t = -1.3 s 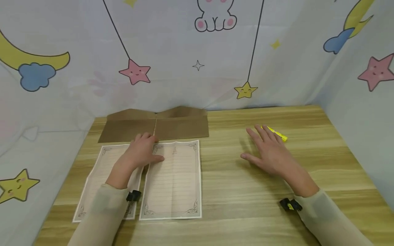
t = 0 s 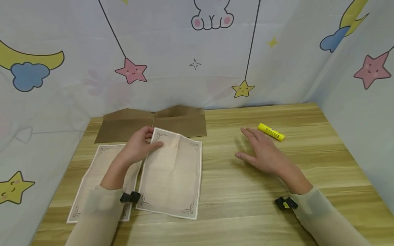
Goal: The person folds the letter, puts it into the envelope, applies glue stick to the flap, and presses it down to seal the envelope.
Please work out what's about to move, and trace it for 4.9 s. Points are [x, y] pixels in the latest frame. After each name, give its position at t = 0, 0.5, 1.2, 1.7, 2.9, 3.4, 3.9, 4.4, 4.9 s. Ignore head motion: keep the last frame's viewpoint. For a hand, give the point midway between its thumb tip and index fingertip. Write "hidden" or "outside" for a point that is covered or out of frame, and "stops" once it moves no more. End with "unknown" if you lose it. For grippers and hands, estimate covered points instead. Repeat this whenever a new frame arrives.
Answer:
cream lined letter paper: [172, 172] [189, 165] [210, 159] [215, 148] [210, 149] [214, 154] [216, 164] [218, 168] [213, 151]
left hand: [158, 138] [168, 137] [185, 133] [191, 137] [189, 141] [186, 147] [200, 148] [204, 154] [195, 145]
right hand: [234, 140] [228, 143] [227, 145] [233, 137] [229, 136] [231, 132] [222, 136] [216, 136] [225, 130]

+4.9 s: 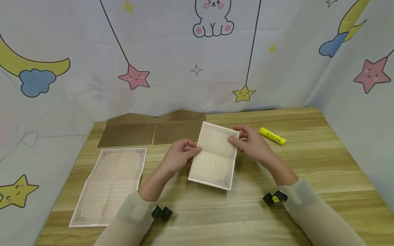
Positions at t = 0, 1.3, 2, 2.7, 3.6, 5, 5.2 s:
right hand: [226, 133] [227, 142] [226, 144] [222, 142] [201, 141] [205, 141] [201, 141]

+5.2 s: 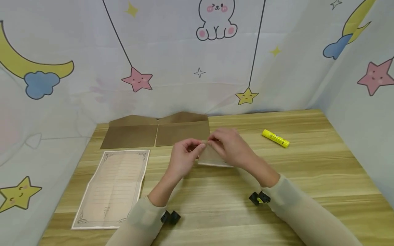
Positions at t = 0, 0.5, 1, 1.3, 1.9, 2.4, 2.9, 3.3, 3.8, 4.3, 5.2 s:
cream lined letter paper: [211, 156] [221, 147] [219, 160] [214, 151] [213, 136] [217, 136] [226, 137] [235, 140] [240, 141] stops
brown paper envelope: [183, 130] [183, 130] [183, 130] [183, 130] [183, 130] [183, 130] [183, 130] [185, 129] [189, 134] [201, 153] [201, 159]
left hand: [202, 145] [207, 154] [206, 150] [199, 144] [194, 142] [195, 142] [182, 135] [172, 132] [176, 140] [185, 152] [178, 152]
right hand: [204, 144] [215, 133] [208, 144] [213, 133] [222, 138] [221, 139] [233, 138] [242, 140] [247, 140] stops

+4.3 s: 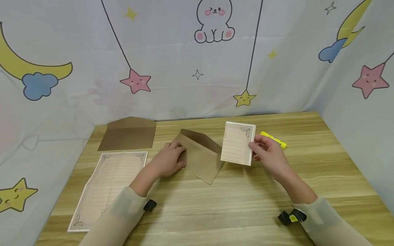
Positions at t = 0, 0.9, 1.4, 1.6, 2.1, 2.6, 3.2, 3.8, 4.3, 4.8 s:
cream lined letter paper: [238, 143] [239, 145] [232, 142] [230, 137] [227, 137] [224, 142] [226, 146] [225, 144] hidden hidden
brown paper envelope: [199, 154] [199, 160] [196, 147] [200, 150] [205, 150] [207, 149] [209, 151] [213, 150] stops
left hand: [183, 154] [176, 154] [175, 136] [176, 134] [185, 140] [187, 140] [189, 140] [190, 143] [192, 143] [193, 145]
right hand: [245, 142] [246, 144] [238, 141] [236, 137] [234, 135] [227, 139] [225, 142] [222, 143] stops

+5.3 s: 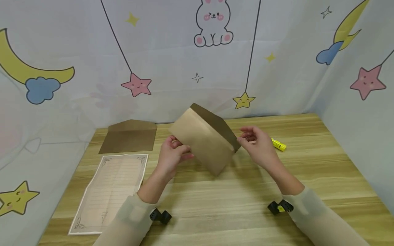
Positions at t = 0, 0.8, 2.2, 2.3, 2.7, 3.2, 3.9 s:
brown paper envelope: [206, 139] [209, 140] [216, 155] [216, 155] [218, 162] stops
left hand: [185, 142] [183, 142] [186, 160] [186, 162] [184, 161] [185, 150] [186, 146]
right hand: [234, 135] [230, 146] [238, 155] [238, 155] [240, 153] [262, 137] [267, 142]

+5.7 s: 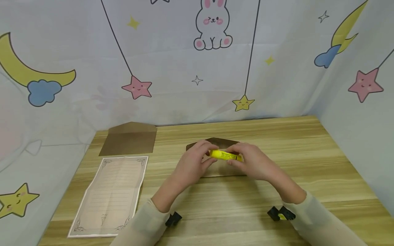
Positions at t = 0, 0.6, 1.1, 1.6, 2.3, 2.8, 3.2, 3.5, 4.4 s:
yellow glue stick: [226, 156] [221, 154] [213, 152] [214, 153] [212, 154] [212, 154] [212, 154] [212, 153] [203, 148]
yellow glue stick cap: [214, 153] [222, 146] [223, 148] [223, 151] [221, 153] [224, 152] [223, 153] [224, 151] [258, 138]
left hand: [214, 155] [218, 153] [214, 153] [212, 154] [211, 154] [210, 154] [210, 154] [209, 154] [203, 147]
right hand: [222, 158] [217, 158] [218, 150] [218, 152] [218, 150] [218, 151] [218, 151] [219, 152] [252, 136]

